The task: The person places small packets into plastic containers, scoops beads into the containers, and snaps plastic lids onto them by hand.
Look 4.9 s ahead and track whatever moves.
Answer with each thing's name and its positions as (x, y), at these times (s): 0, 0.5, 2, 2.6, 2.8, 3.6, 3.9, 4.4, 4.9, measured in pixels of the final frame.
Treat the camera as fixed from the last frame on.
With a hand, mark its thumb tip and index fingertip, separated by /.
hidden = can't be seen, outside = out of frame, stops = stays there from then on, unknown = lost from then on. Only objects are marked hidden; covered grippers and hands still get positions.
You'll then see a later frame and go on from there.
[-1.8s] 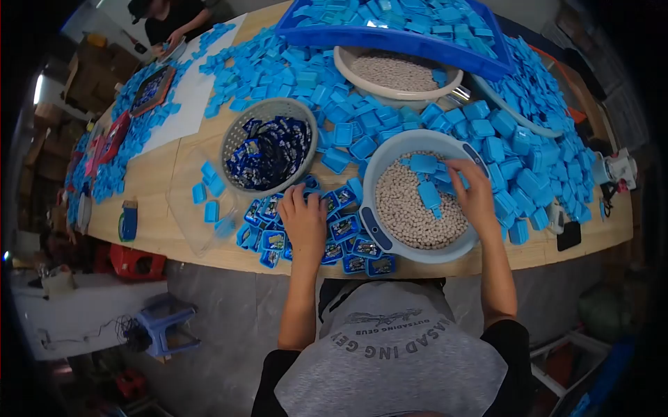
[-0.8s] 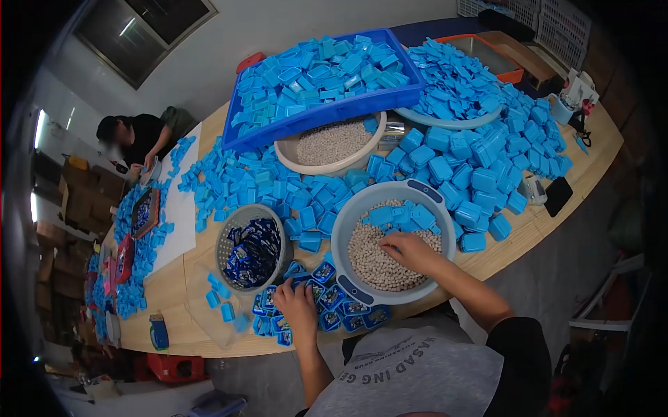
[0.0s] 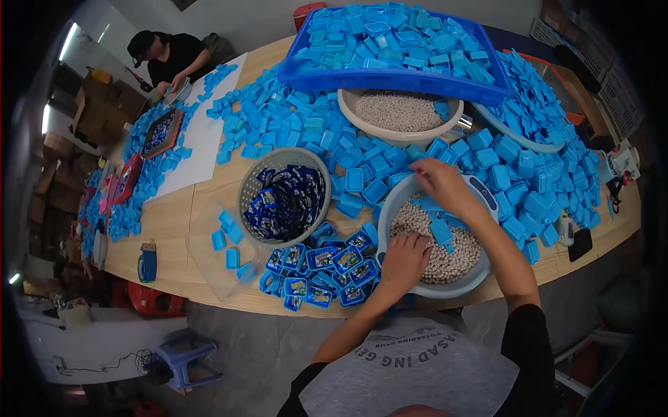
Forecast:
left hand: (428, 249)/(427, 238) (426, 253)/(427, 242) (421, 255)/(423, 244) (430, 233)/(430, 220) (432, 254)/(434, 241) (423, 234)/(421, 221) (430, 256)/(431, 247) (434, 237)/(438, 228) (427, 236)/(429, 226)
right hand: (420, 178)/(415, 168) (361, 179)/(354, 174) (451, 234)/(452, 220) (453, 226)/(445, 223) (459, 222)/(453, 212) (447, 247)/(447, 219) (450, 244)/(449, 217) (445, 251)/(443, 224) (448, 250)/(445, 222)

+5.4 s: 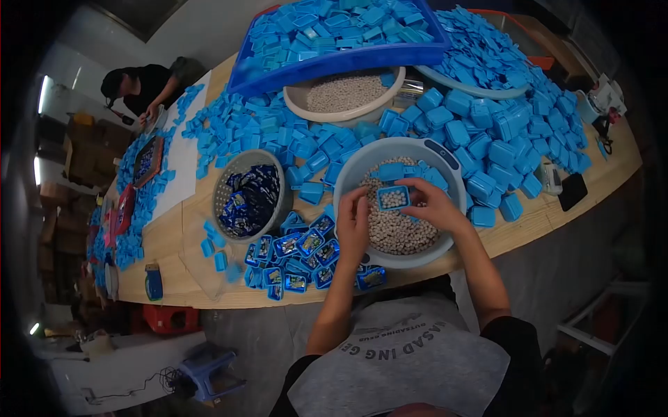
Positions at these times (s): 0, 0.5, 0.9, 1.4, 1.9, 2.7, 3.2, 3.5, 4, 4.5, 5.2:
blue plastic container: (392, 198) (393, 196) (393, 194) (389, 228) (379, 243) (409, 244) (414, 234) (408, 242) (406, 252) (408, 256) (397, 255)
blue plastic lid with tab: (390, 172) (390, 172) (390, 172) (390, 172) (390, 172) (390, 172) (381, 180) (396, 238) (400, 250) (403, 255) (396, 252)
small blue tray with packet: hidden hidden (310, 239) (313, 239) (329, 244) (411, 243) (415, 234) hidden hidden hidden hidden
left hand: (366, 202)/(368, 191) (369, 202)/(373, 194) (314, 254)/(311, 241) (310, 259)/(312, 243) (326, 269)/(332, 252) (392, 226)/(396, 209) (381, 180)/(383, 173) (395, 251)/(398, 223) (397, 270)/(402, 238) (401, 272)/(404, 240) (394, 270)/(393, 238)
right hand: (405, 211)/(400, 181) (405, 210)/(400, 180) (404, 210)/(398, 183) (402, 245)/(396, 210) (392, 259)/(382, 223) (419, 262)/(415, 226) (422, 253)/(422, 218) (416, 256)/(416, 219) (417, 266)/(415, 228) (417, 272)/(416, 231) (409, 269)/(404, 231)

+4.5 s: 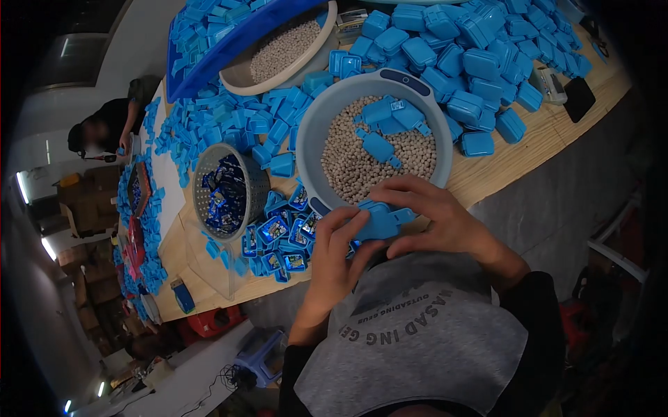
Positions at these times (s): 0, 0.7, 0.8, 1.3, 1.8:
blue plastic container: (377, 227) (364, 228) (363, 232) (359, 233) (365, 238)
blue plastic lid with tab: (378, 221) (368, 220) (368, 221) (363, 220) (366, 225)
left hand: (378, 244)/(365, 210) (370, 242)/(352, 211) (370, 245)/(351, 206) (369, 239)/(358, 208) (373, 246)/(363, 216)
right hand: (391, 245)/(376, 197) (384, 241)/(361, 200) (380, 241)/(357, 202) (379, 254)/(352, 217) (381, 257)/(355, 224)

